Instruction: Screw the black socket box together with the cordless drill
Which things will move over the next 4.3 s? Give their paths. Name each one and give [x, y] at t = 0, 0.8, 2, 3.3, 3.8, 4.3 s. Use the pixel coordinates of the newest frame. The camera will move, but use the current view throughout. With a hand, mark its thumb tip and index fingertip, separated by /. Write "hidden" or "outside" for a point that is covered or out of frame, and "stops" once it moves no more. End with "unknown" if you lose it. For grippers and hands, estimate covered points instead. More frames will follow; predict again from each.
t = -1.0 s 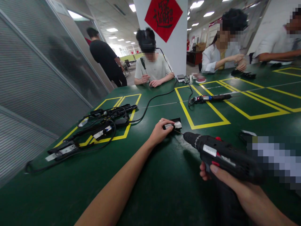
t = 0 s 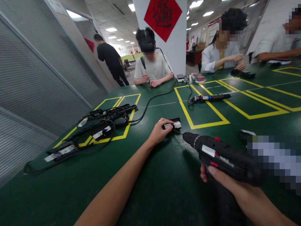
right hand: [209, 165]/[205, 167] [210, 165]/[206, 169] [210, 164]/[205, 167] [211, 167]/[206, 157] [210, 166]/[206, 159] [210, 165]/[206, 167]

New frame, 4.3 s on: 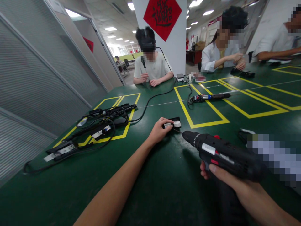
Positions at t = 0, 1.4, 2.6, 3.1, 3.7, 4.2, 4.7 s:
right hand: [210, 164]/[206, 165] [205, 169]/[203, 168] [207, 165]/[203, 163] [208, 170]/[203, 160] [207, 168]/[203, 163] [210, 168]/[207, 173] [208, 168]/[202, 162]

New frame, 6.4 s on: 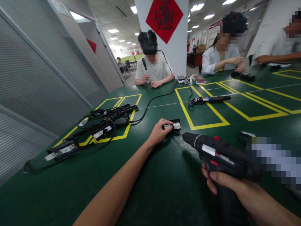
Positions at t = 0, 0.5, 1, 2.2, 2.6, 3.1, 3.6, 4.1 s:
right hand: [210, 168]/[206, 174] [209, 168]/[205, 168] [208, 166]/[202, 164] [208, 166]/[202, 163] [208, 167]/[202, 164] [208, 167]/[202, 163] [209, 170]/[203, 163] [209, 169]/[203, 166]

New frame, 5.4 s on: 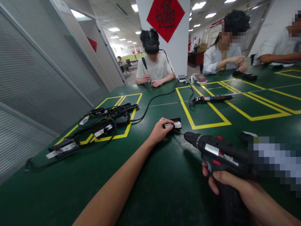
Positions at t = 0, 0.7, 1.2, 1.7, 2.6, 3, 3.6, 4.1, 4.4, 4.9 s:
right hand: [211, 167]/[204, 165] [211, 167]/[204, 164] [211, 168]/[204, 165] [210, 166]/[204, 165] [211, 167]/[205, 172] [211, 169]/[204, 174] [211, 168]/[205, 173] [211, 168]/[204, 173] [211, 168]/[204, 169] [211, 169]/[203, 172]

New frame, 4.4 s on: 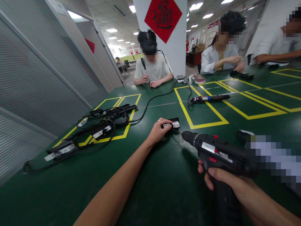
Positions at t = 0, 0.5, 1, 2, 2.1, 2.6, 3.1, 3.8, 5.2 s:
black cordless drill: [222, 159] [222, 159] [223, 159] [223, 159] [223, 159] [223, 159] [222, 159] [223, 159] [195, 174]
right hand: [208, 165]/[201, 168] [208, 167]/[200, 170] [208, 167]/[201, 171] [207, 164]/[201, 164] [207, 163]/[200, 163] [208, 165]/[201, 169] [206, 163]/[201, 163] [207, 163]/[199, 160] [207, 198]/[198, 162]

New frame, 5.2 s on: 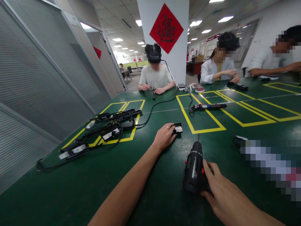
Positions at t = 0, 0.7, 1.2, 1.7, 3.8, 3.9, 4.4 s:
small black plastic part: hidden hidden hidden [174, 133] [103, 160] stops
left hand: [176, 135]/[177, 128] [176, 136]/[179, 128] [176, 136]/[178, 128] [177, 137]/[178, 128] [109, 161]/[108, 159] [108, 159]/[108, 156] unknown
right hand: [208, 192]/[200, 162] [179, 135]/[178, 130] stops

